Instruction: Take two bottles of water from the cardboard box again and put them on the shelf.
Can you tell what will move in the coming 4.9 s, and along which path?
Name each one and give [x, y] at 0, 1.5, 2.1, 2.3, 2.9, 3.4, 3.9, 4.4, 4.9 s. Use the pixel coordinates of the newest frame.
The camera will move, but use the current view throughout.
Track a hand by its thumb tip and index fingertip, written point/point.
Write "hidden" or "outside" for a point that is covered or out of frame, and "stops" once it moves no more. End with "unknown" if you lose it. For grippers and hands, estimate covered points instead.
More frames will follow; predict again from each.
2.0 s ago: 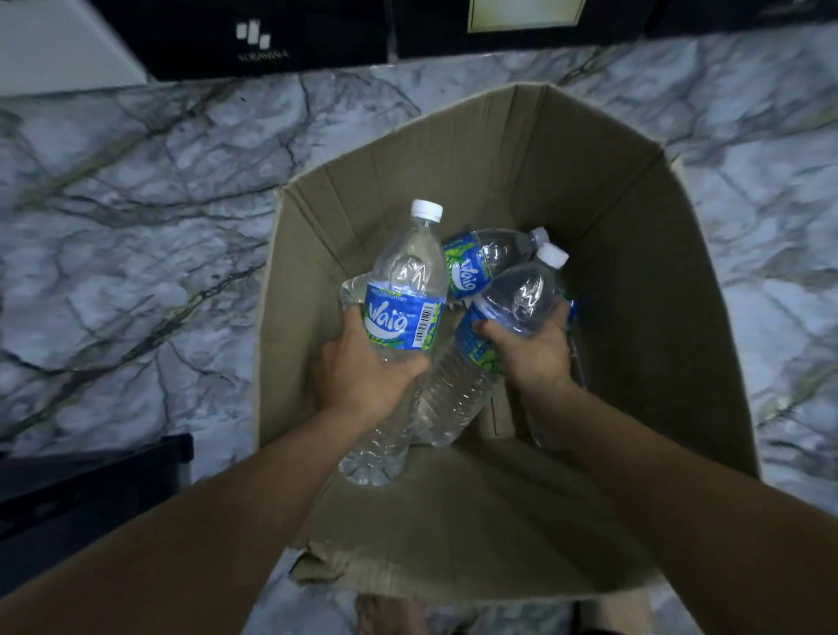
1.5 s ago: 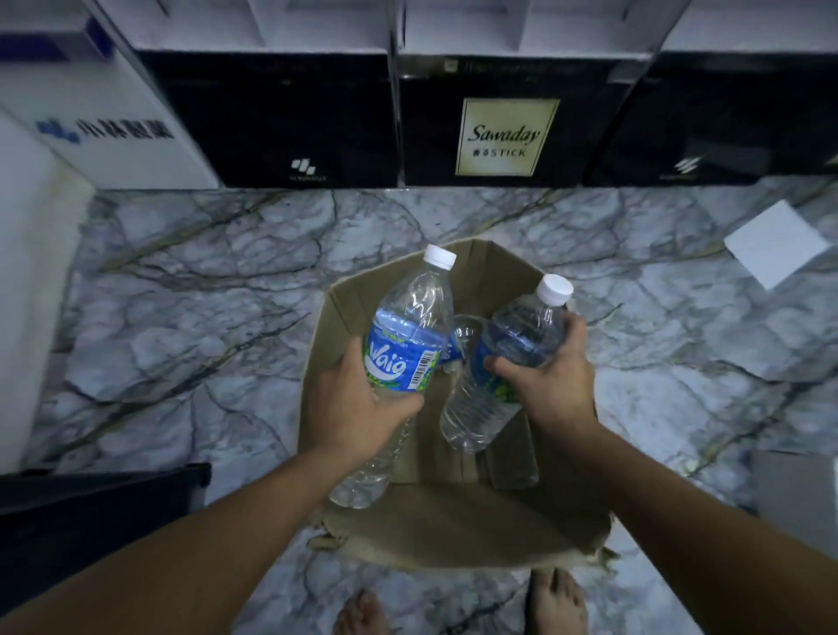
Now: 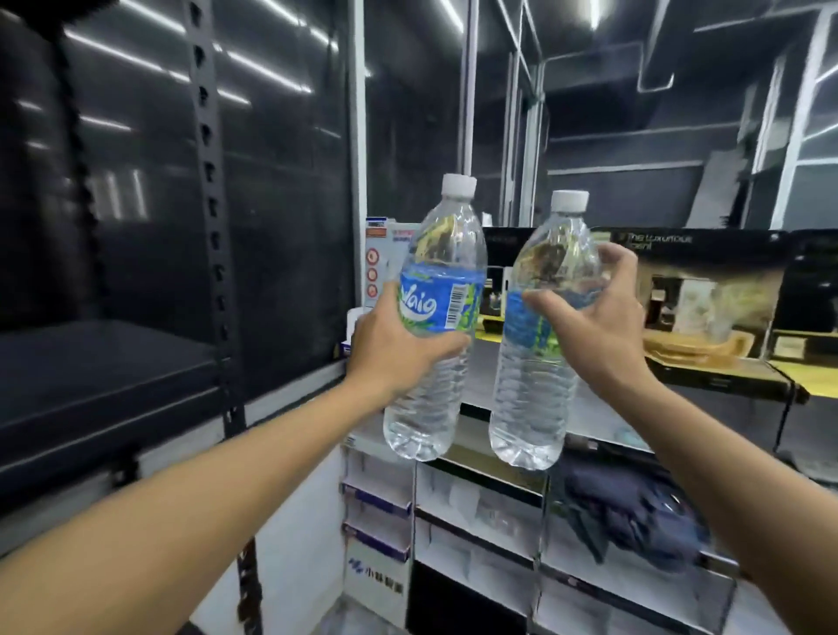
clear water bottle with blue label: [545, 334] outside outside outside outside outside outside outside outside

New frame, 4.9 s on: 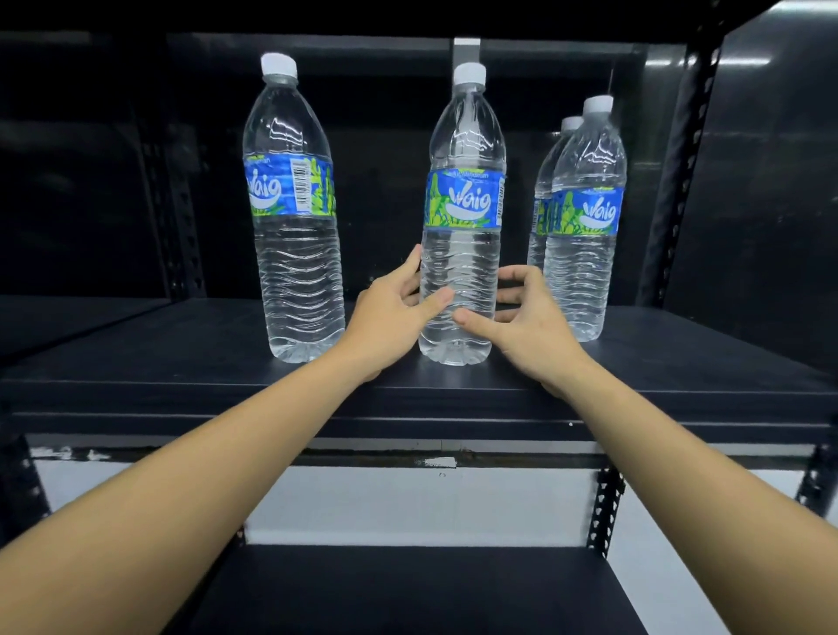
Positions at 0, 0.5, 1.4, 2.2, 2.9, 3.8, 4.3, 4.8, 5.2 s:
clear water bottle with blue label: [292, 217] [292, 217] [292, 217] [292, 217] [292, 217] [293, 216] [295, 215] [304, 215] [362, 217]
left hand: [452, 293]/[423, 240] [462, 284]/[449, 246] [446, 287]/[431, 244] [449, 296]/[453, 253] [385, 264]/[385, 184] [272, 265]/[281, 251] [274, 280]/[292, 266] [287, 293]/[290, 267] [345, 296]/[346, 274]
right hand: [453, 316]/[492, 277] [456, 308]/[489, 281] [446, 295]/[475, 271] [462, 297]/[485, 268] [416, 288]/[437, 258] [300, 304]/[331, 284] [287, 319]/[336, 276] [289, 319]/[342, 269] [349, 319]/[396, 270]

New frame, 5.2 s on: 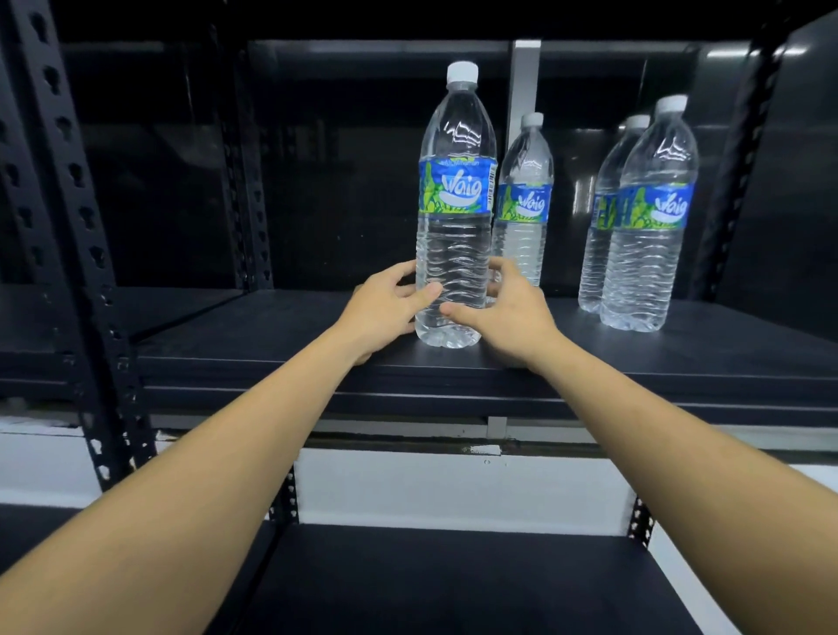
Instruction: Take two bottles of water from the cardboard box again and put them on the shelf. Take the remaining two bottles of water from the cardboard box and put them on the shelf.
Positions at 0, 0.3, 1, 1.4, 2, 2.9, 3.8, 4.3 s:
clear water bottle with blue label: [456, 212] [501, 213] [533, 216] [536, 216] [537, 216] [574, 281] hidden hidden
left hand: [437, 285]/[432, 265] [485, 288]/[475, 268] [522, 286]/[505, 262] [523, 285]/[517, 254] [524, 286]/[517, 249] outside outside outside
right hand: [441, 305]/[478, 262] [486, 306]/[523, 262] [516, 305]/[548, 261] [523, 302]/[545, 260] [523, 302]/[547, 263] outside outside outside

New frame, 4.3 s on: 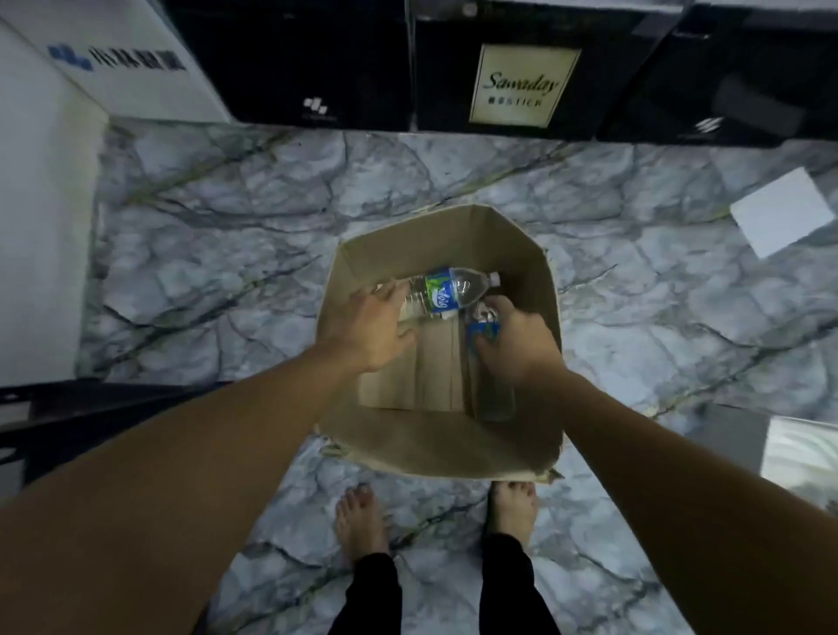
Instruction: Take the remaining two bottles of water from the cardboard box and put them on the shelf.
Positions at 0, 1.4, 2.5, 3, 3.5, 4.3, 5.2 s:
clear water bottle with blue label: [427, 295] [422, 303] [413, 339] [410, 340] [402, 339] hidden hidden
clear water bottle with blue label: [490, 360] [487, 346] [487, 349] [492, 350] [487, 342] hidden hidden
left hand: [418, 326]/[405, 279] [417, 326]/[412, 277] [428, 362]/[390, 315] [416, 363]/[394, 315] [420, 358]/[397, 310] unknown
right hand: [480, 334]/[486, 310] [470, 365]/[485, 328] [456, 359]/[505, 321] [469, 363]/[512, 332] [468, 351]/[504, 334] unknown

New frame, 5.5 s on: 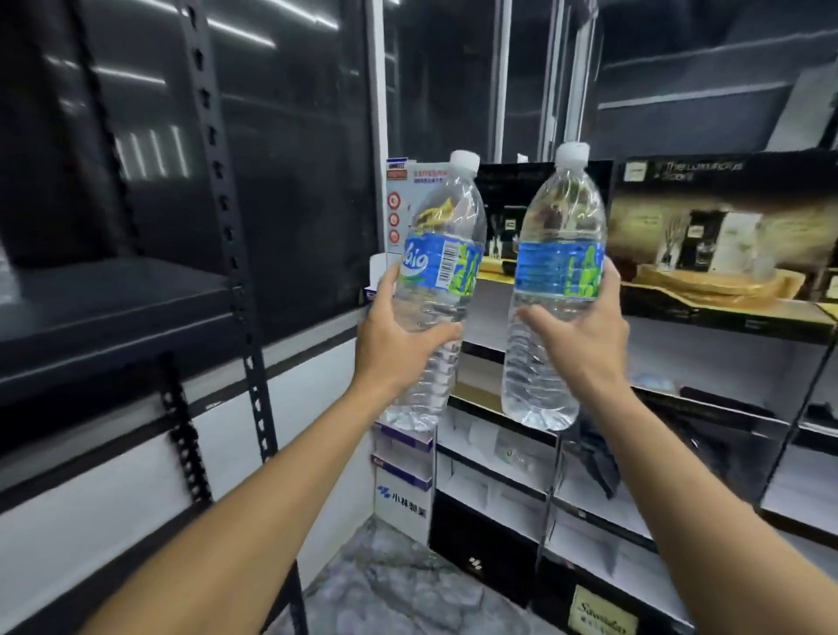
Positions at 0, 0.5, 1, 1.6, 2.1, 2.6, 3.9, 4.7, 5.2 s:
clear water bottle with blue label: [435, 293] [257, 329] hidden hidden hidden hidden hidden hidden hidden
clear water bottle with blue label: [555, 292] [439, 302] hidden hidden hidden hidden hidden hidden hidden
left hand: [463, 329]/[409, 264] [312, 375]/[203, 290] unknown
right hand: [521, 309]/[585, 256] [379, 326]/[429, 245] outside unknown

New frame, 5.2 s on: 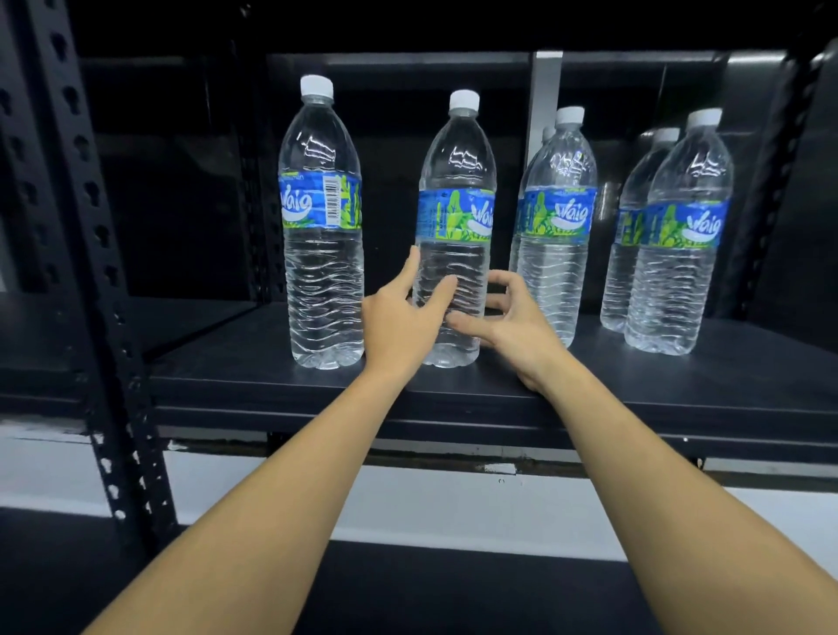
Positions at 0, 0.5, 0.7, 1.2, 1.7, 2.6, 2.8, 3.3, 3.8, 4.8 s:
clear water bottle with blue label: [321, 228] [321, 228] [321, 228] [321, 228] [321, 228] [321, 228] [321, 228] [321, 228] [321, 228] [390, 231]
clear water bottle with blue label: [454, 234] [458, 234] [455, 233] [456, 236] [441, 242] [434, 235] [431, 234] [432, 234] [417, 233] [417, 233]
left hand: [452, 279]/[414, 244] [467, 281]/[433, 250] [461, 283]/[406, 243] [456, 295]/[418, 252] [417, 365]/[417, 365] [428, 371]/[409, 367] [428, 371]/[409, 367] [426, 372]/[408, 368] [354, 324]/[346, 279] [379, 286]/[379, 281]
right hand: [445, 323]/[475, 281] [446, 328]/[472, 284] [446, 326]/[476, 287] [440, 325]/[475, 280] [437, 320]/[473, 282] [426, 303]/[454, 275] [426, 301]/[453, 274] [424, 303]/[453, 274] [437, 316]/[458, 292] [367, 327]/[416, 287]

